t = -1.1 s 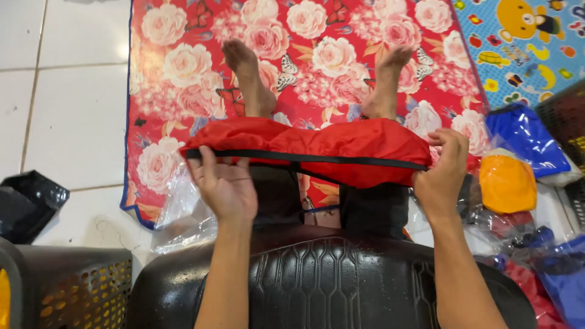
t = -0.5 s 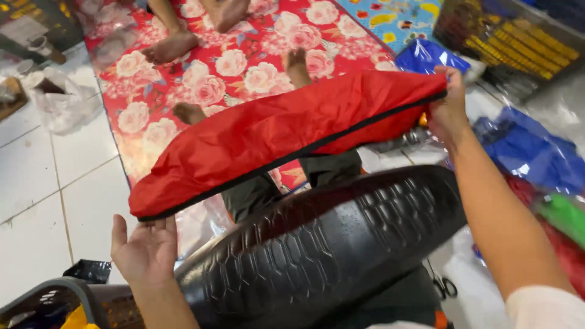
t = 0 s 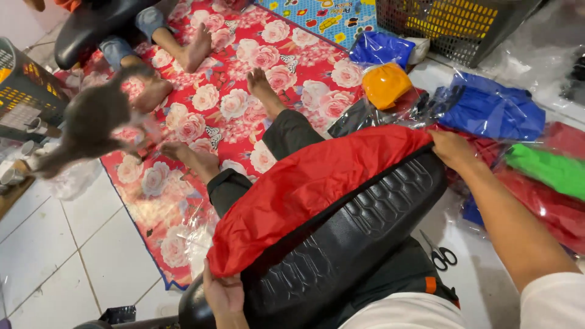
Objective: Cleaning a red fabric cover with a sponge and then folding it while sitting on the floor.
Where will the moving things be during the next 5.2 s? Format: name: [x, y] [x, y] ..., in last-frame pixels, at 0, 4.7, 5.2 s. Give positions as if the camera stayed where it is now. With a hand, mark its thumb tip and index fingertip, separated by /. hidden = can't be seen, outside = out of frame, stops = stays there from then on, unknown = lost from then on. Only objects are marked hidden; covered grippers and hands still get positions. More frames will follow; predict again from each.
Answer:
red fabric seat cover: [306, 183] [324, 209] [311, 233]
black motorcycle seat: [334, 242] [362, 240] [356, 253]
left hand: [206, 259]/[215, 247] [190, 304]/[205, 310] [189, 321]/[208, 325]

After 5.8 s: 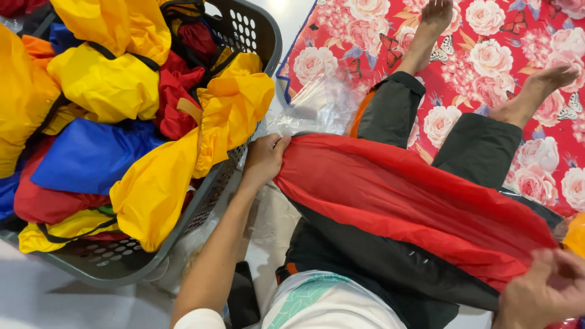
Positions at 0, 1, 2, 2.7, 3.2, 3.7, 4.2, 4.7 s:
red fabric seat cover: [420, 206] [447, 222] [446, 210] [431, 220] [435, 221] [443, 228] [442, 220] [429, 192]
black motorcycle seat: [393, 253] [413, 246] [404, 245] [424, 270] [453, 281] [447, 274] [446, 265] [509, 254]
left hand: [287, 135]/[274, 155] [282, 138]/[277, 160] [287, 125]/[293, 140] [273, 164]/[284, 174] [266, 155]/[288, 166] [268, 160]/[284, 156] [291, 128]/[306, 132] [274, 106]/[286, 113]
right hand: [550, 249]/[556, 253] [332, 142]/[321, 140] [312, 110]/[314, 116] [304, 152]/[304, 154] [312, 139]/[313, 142] [449, 134]/[445, 136] outside [536, 302]/[526, 293]

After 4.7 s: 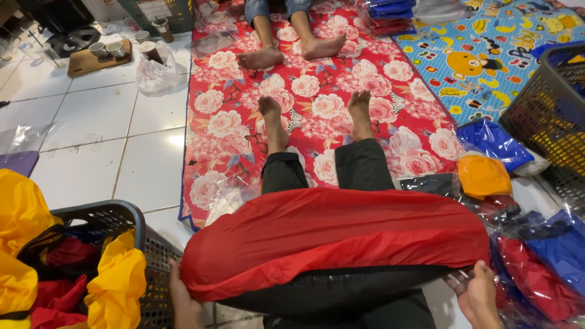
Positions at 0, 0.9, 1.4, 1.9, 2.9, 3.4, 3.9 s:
red fabric seat cover: [338, 236] [341, 235] [340, 241] [342, 254] [340, 244] [336, 253] [330, 251]
black motorcycle seat: [347, 285] [352, 284] [342, 315] [342, 315] hidden hidden hidden
left hand: [172, 258]/[188, 255] [280, 294]/[278, 287] [277, 297]/[275, 295] [266, 328]/[266, 323] [274, 304]/[272, 314] outside [273, 320]/[255, 327]
right hand: [482, 261]/[471, 258] [465, 266]/[460, 271] [456, 283]/[458, 280] [455, 290]/[460, 295] [444, 289]/[445, 287] [444, 297]/[449, 300] [444, 249]/[443, 261]

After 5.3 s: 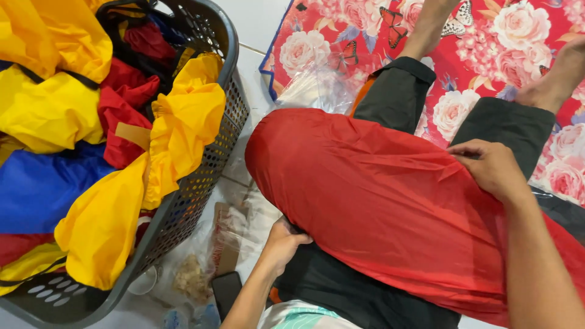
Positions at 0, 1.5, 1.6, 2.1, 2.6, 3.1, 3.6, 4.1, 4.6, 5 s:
red fabric seat cover: [402, 210] [433, 217] [429, 209] [431, 206] [550, 239] [437, 213] [459, 231] [434, 216] [426, 212] [427, 210]
yellow sponge: hidden hidden hidden hidden hidden hidden hidden [548, 258] [219, 187] [284, 149]
left hand: [311, 240]/[307, 219] [398, 281]/[411, 274] [392, 287]/[407, 270] [369, 269]/[396, 252] [409, 274]/[418, 222] [388, 284]/[401, 276] [393, 273]/[415, 269] [376, 268]/[392, 258] [361, 261]/[383, 253] [364, 261]/[384, 256]
right hand: [454, 156]/[447, 155] outside outside outside/[560, 310] outside [504, 324]/[522, 304] [489, 311]/[495, 311] [533, 267]/[550, 276] [229, 201]/[226, 186] [286, 170]/[287, 156]

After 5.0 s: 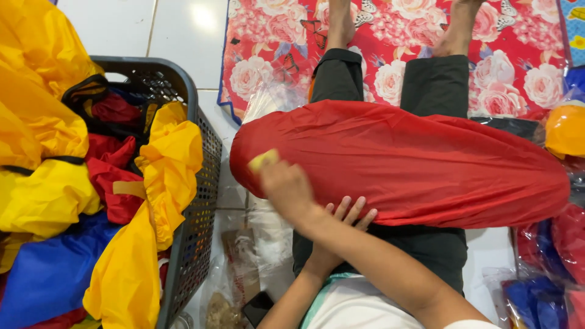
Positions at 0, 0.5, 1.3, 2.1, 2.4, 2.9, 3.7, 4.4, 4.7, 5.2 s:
red fabric seat cover: [398, 164] [387, 167] [394, 179] [403, 177] [395, 174] [400, 173] [388, 183] [396, 165] [400, 165] [389, 167]
yellow sponge: [263, 161] [411, 150] [384, 118] [471, 132] [439, 134] [576, 155] [408, 156] [509, 175] [575, 198] [494, 207]
left hand: [366, 229]/[380, 216] [370, 229]/[377, 213] [380, 144]/[373, 116] [399, 172]/[394, 152] [392, 175]/[390, 163] [395, 175]/[395, 163] [392, 163]/[390, 140] [427, 194]/[424, 166] [422, 203]/[420, 197] [431, 194]/[421, 189]
right hand: [271, 178]/[268, 165] [408, 151]/[420, 148] [388, 116]/[390, 94] [481, 135]/[491, 111] [449, 135]/[449, 120] outside [413, 158]/[415, 143] [513, 175]/[527, 158] [584, 201]/outside [500, 214]/[505, 205]

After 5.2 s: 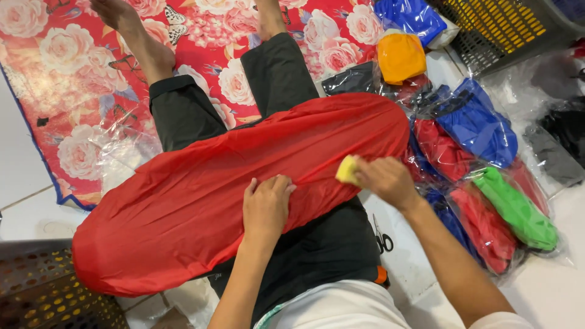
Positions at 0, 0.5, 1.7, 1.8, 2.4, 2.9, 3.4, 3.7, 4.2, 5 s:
red fabric seat cover: [247, 183] [248, 177] [248, 178] [250, 181] [254, 175] [244, 179] [255, 174] [262, 174] [264, 175] [256, 181]
yellow sponge: [348, 170] [377, 154] [435, 109] [361, 150] [359, 162] [328, 182] [250, 261] [342, 160] [272, 224] [200, 180]
left hand: [295, 187]/[287, 185] [292, 179]/[285, 172] [289, 189]/[286, 176] [290, 194]/[288, 181] [269, 200]/[269, 190] [261, 202]/[262, 194] [261, 197]/[262, 191] [271, 225]/[280, 221] [275, 245]/[279, 243] [173, 177]/[169, 154]
right hand: [355, 174]/[355, 164] [382, 158]/[384, 146] [439, 109]/[449, 102] [366, 150]/[374, 124] [360, 171]/[367, 159] [330, 187]/[336, 177] [263, 269]/[262, 267] [345, 161]/[350, 148] [283, 236]/[276, 228] [206, 186]/[199, 176]

